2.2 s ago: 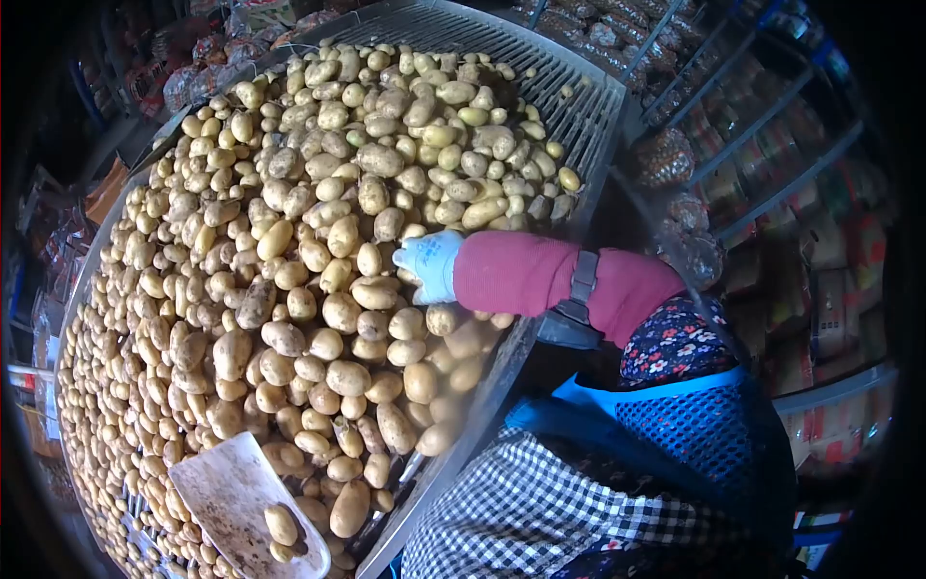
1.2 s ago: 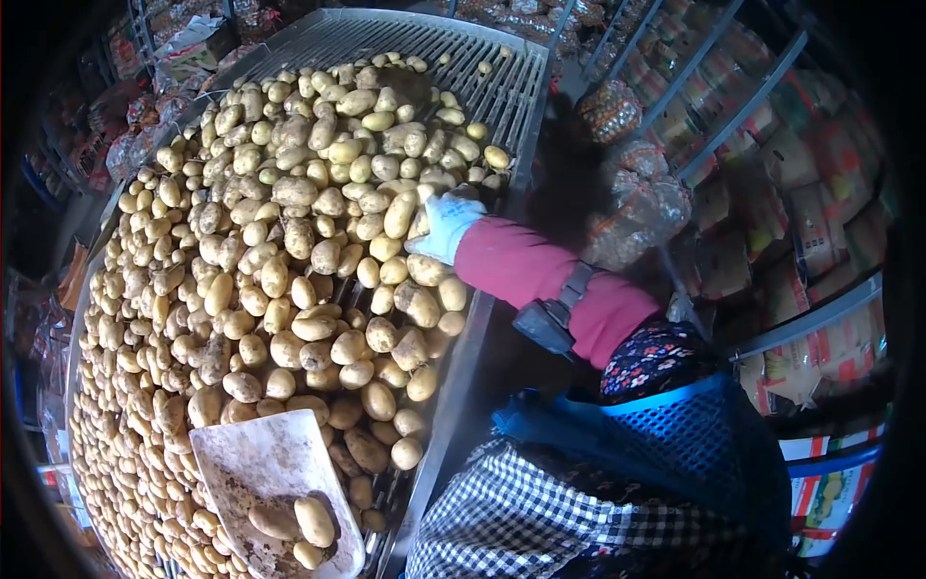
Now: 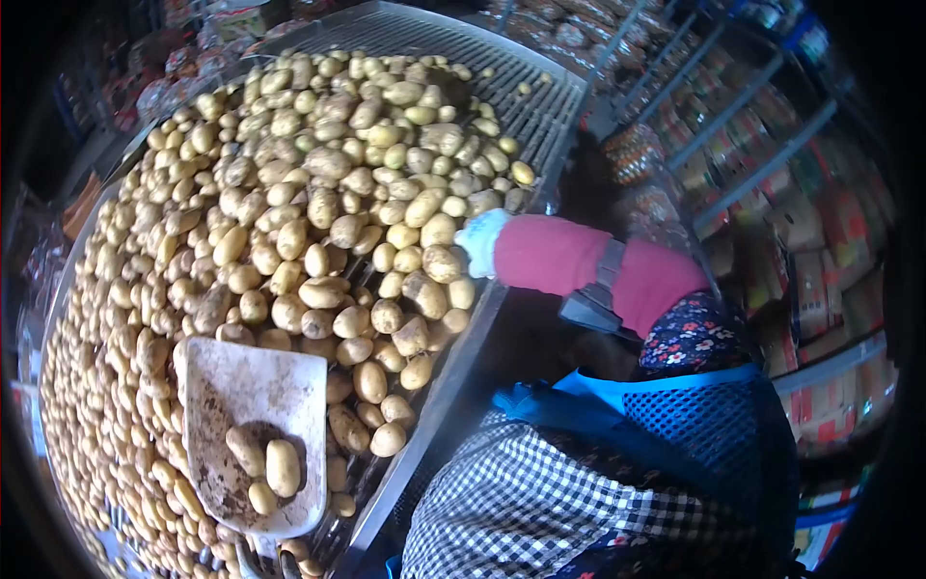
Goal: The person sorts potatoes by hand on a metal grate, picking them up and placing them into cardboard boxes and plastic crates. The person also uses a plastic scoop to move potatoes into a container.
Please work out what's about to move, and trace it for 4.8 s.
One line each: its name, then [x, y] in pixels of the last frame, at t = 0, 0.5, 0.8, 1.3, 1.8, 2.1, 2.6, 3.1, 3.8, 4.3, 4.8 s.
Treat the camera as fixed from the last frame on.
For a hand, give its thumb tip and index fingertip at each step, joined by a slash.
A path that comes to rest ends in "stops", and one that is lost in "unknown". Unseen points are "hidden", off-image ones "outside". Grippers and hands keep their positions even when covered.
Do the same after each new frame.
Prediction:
handful of blemished potatoes: hidden [488, 224] [513, 213] [551, 181] [571, 196] [570, 199] [585, 184] [577, 201] [581, 172] [514, 245] [556, 487]
handful of brown potatoes: hidden hidden hidden hidden hidden hidden hidden hidden hidden [516, 273] [577, 510]
left hand: [316, 540]/[276, 526] [402, 434]/[362, 399] [409, 322]/[383, 286] [490, 289]/[487, 258] [544, 228]/[523, 180] [543, 204]/[526, 161] [489, 233]/[475, 202] [561, 213]/[563, 194] [512, 197]/[494, 175] [521, 267]/[469, 252] [582, 513]/[540, 531]
right hand: [474, 266]/[468, 247] [498, 200]/[479, 191] [503, 194]/[478, 189] [537, 164]/[518, 165] [563, 172]/[536, 178] [583, 195]/[551, 204] [596, 184]/[573, 178] [586, 194]/[578, 213] [586, 167]/[586, 174] [507, 220]/[480, 266] [535, 508]/[536, 513]

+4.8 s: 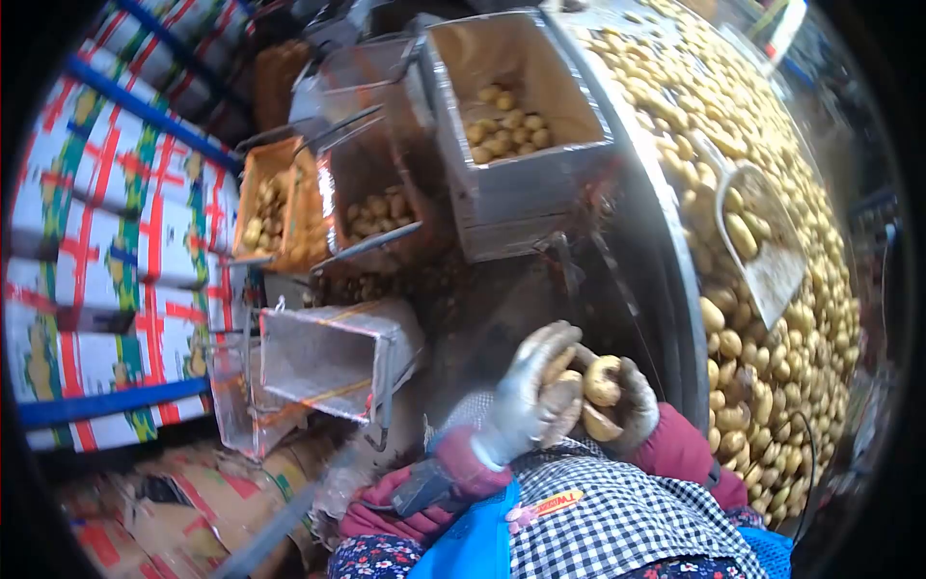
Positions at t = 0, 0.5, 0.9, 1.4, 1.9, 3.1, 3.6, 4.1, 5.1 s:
white plastic scoop: [761, 239] [761, 239] [761, 239] [761, 239] [761, 239] [761, 239] [761, 239] [761, 239] [735, 247]
slender brownish potato: [755, 226] [755, 226] [755, 226] [755, 226] [755, 226] [755, 226] [755, 226] [755, 226] [729, 229]
oval yellow potato: [739, 236] [739, 236] [739, 236] [739, 236] [739, 236] [739, 236] [739, 236] [739, 236] [709, 228]
small yellow potato: [732, 201] [732, 201] [732, 201] [732, 201] [732, 201] [732, 201] [732, 201] [732, 201] [713, 196]
tan oval potato: hidden hidden hidden hidden [739, 387] [394, 392] hidden hidden hidden
left hand: [578, 389]/[565, 334] [299, 378]/[281, 370] [505, 274]/[507, 260] [736, 385]/[769, 386] [726, 395]/[752, 375] [390, 407]/[407, 367] unknown
right hand: [629, 360]/[566, 350] [350, 343]/[342, 327] [566, 310]/[546, 299] [759, 468]/[760, 452] [716, 458]/[748, 429] [416, 415]/[435, 403] unknown

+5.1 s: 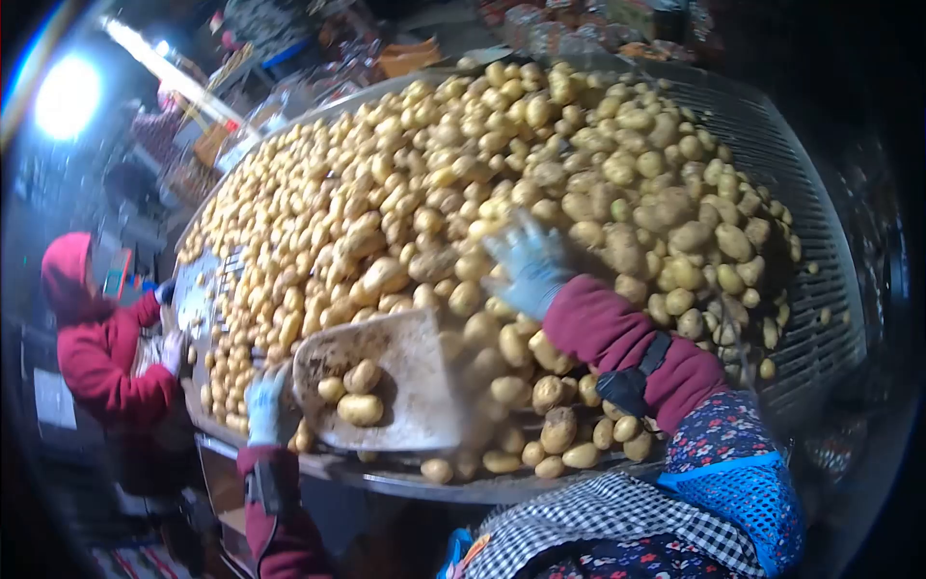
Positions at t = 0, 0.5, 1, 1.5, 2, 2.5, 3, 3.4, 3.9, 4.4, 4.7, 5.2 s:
white plastic scoop: [379, 382] [362, 415] outside outside outside [433, 375] [821, 364] [799, 338] [781, 382] stops
slender brownish potato: [363, 376] [351, 422] outside hidden hidden hidden hidden hidden hidden hidden hidden hidden
oval yellow potato: [360, 410] [374, 451] outside outside hidden hidden hidden hidden hidden hidden hidden hidden
small yellow potato: [331, 389] [338, 452] outside outside hidden hidden hidden hidden hidden hidden hidden hidden
large long potato: hidden hidden hidden hidden hidden hidden hidden hidden [352, 435] [276, 425] [266, 438] [250, 539]
smooth yellow potato: hidden hidden hidden hidden hidden hidden hidden hidden hidden hidden [297, 411] [285, 437]
left hand: [293, 396]/[289, 364] [321, 482]/[312, 482] outside outside outside [413, 491]/[393, 463] [508, 465]/[512, 437] [506, 463]/[514, 436] [344, 458]/[340, 418] [250, 426]/[294, 414] [245, 440]/[273, 420] [245, 542]/[257, 533]
right hand: [485, 283]/[488, 241] [498, 264]/[497, 229] [357, 377]/[327, 356] [363, 384]/[343, 364] [333, 454]/[313, 432] [433, 491]/[424, 455] [797, 368]/[786, 352] [805, 340]/[785, 332] [495, 371]/[491, 345] [340, 376]/[331, 337] [279, 393]/[295, 385] [271, 414]/[278, 417]

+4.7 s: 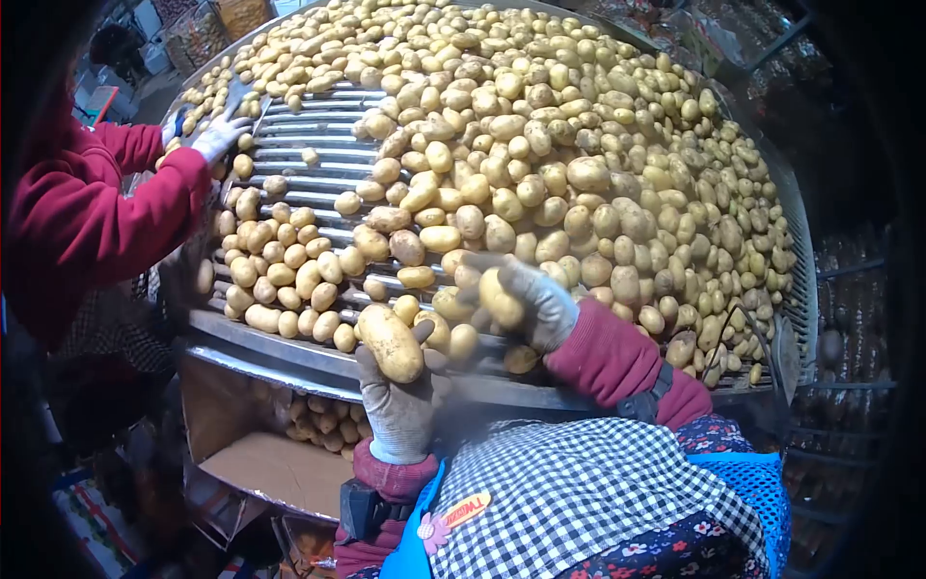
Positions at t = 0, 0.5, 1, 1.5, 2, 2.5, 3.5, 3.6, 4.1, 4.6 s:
large long potato: [391, 343] [287, 505] hidden hidden hidden hidden hidden hidden hidden hidden
smooth yellow potato: [501, 298] [462, 338] [446, 334] [433, 371] [329, 419] hidden hidden hidden hidden hidden
large plump potato: hidden hidden hidden hidden hidden hidden hidden hidden [512, 216] [470, 148]
knobby scarred potato: hidden hidden hidden hidden hidden hidden hidden hidden [449, 174] [397, 201]
left hand: [352, 346]/[399, 314] [284, 514]/[290, 493] [322, 550]/[315, 559] [452, 395]/[430, 339] [388, 386]/[364, 346] [459, 316]/[460, 288] outside/[316, 569] [332, 574]/[327, 575] [557, 328]/[577, 275] [443, 199]/[441, 154]
right hand: [509, 267]/[470, 265] [466, 300]/[423, 310] [460, 270]/[406, 308] [444, 366]/[404, 351] [465, 304]/[447, 258] [571, 272]/[565, 233] [522, 165]/[530, 130] [513, 163]/[524, 124] [593, 200]/[606, 149] [461, 181]/[471, 128]

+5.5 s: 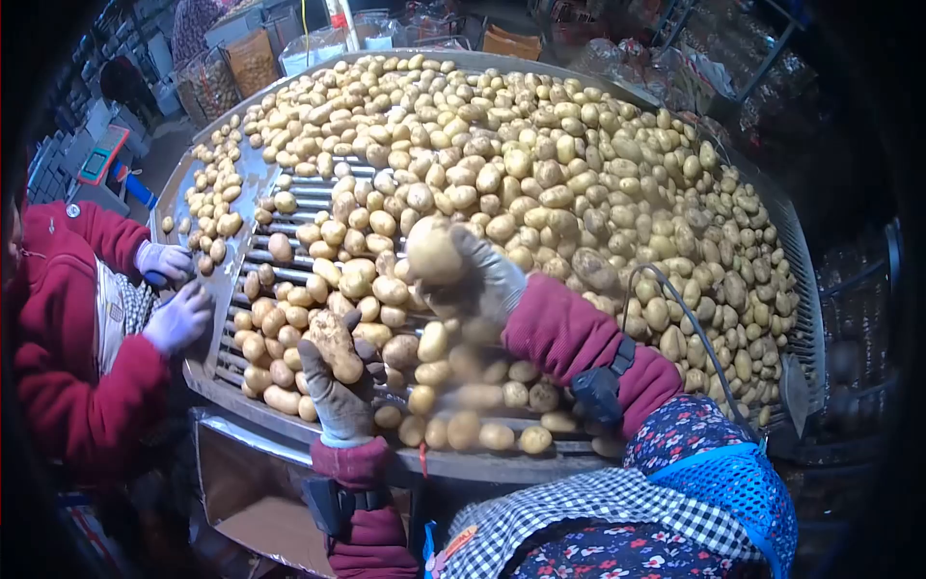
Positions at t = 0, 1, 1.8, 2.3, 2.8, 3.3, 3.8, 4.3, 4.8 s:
large plump potato: [435, 252] [392, 480] outside hidden hidden hidden hidden hidden hidden
knobby scarred potato: [334, 346] [396, 387] stops
large muddy potato: hidden hidden hidden [599, 284] [578, 257] [666, 323] [653, 336] [527, 417] [339, 524]
left hand: [295, 341]/[346, 314] [411, 505]/[364, 438] outside [299, 547]/[269, 550] [414, 401]/[410, 360] [557, 340]/[542, 319] [588, 321]/[602, 298] [532, 436]/[536, 421] [327, 526]/[335, 510]
right hand: [461, 230]/[422, 238] [424, 311]/[418, 257] [352, 507]/[340, 495] [397, 514]/[366, 483] [573, 274]/[580, 237] [678, 295]/[647, 298] [667, 325]/[629, 307] [522, 410]/[514, 395] [413, 417]/[388, 379]

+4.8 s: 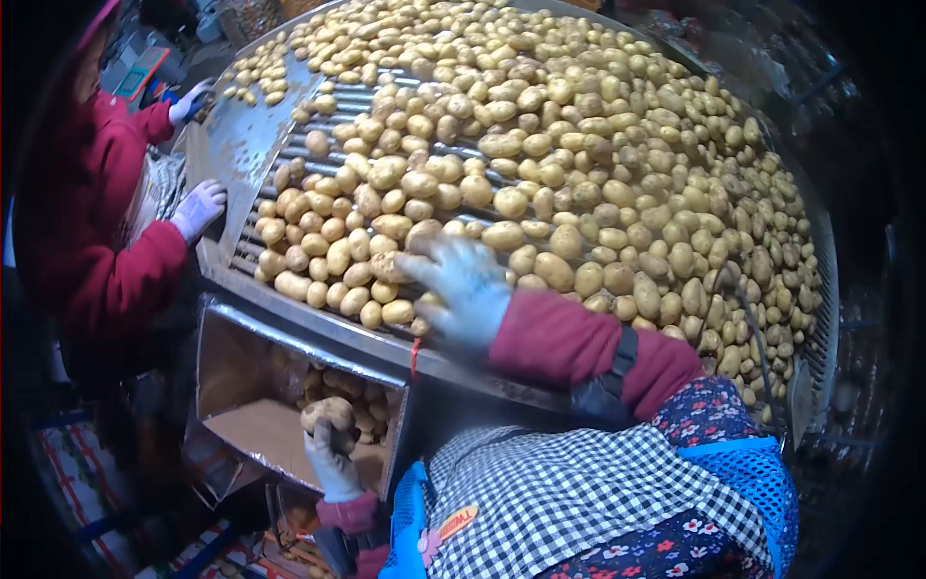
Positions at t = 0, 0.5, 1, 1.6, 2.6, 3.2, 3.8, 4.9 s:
knobby scarred potato: [396, 266] [366, 313] [345, 405] hidden hidden hidden hidden hidden
large muddy potato: [328, 417] [284, 426] [299, 496] hidden hidden hidden hidden hidden
round reddish potato: hidden hidden hidden [419, 239] [320, 338] hidden hidden hidden
left hand: [317, 419]/[328, 405] [278, 440]/[287, 410] [310, 516]/[309, 465] [283, 463]/[248, 457] [311, 352]/[300, 312] [299, 418]/[297, 370] [277, 482]/[240, 486] [540, 308]/[546, 276]
right hand: [424, 305]/[405, 261] [375, 341]/[360, 293] [345, 407]/[357, 436] [381, 411]/[367, 394] [371, 185]/[371, 163] [334, 415]/[276, 398] [416, 369]/[381, 321] [532, 239]/[558, 179]

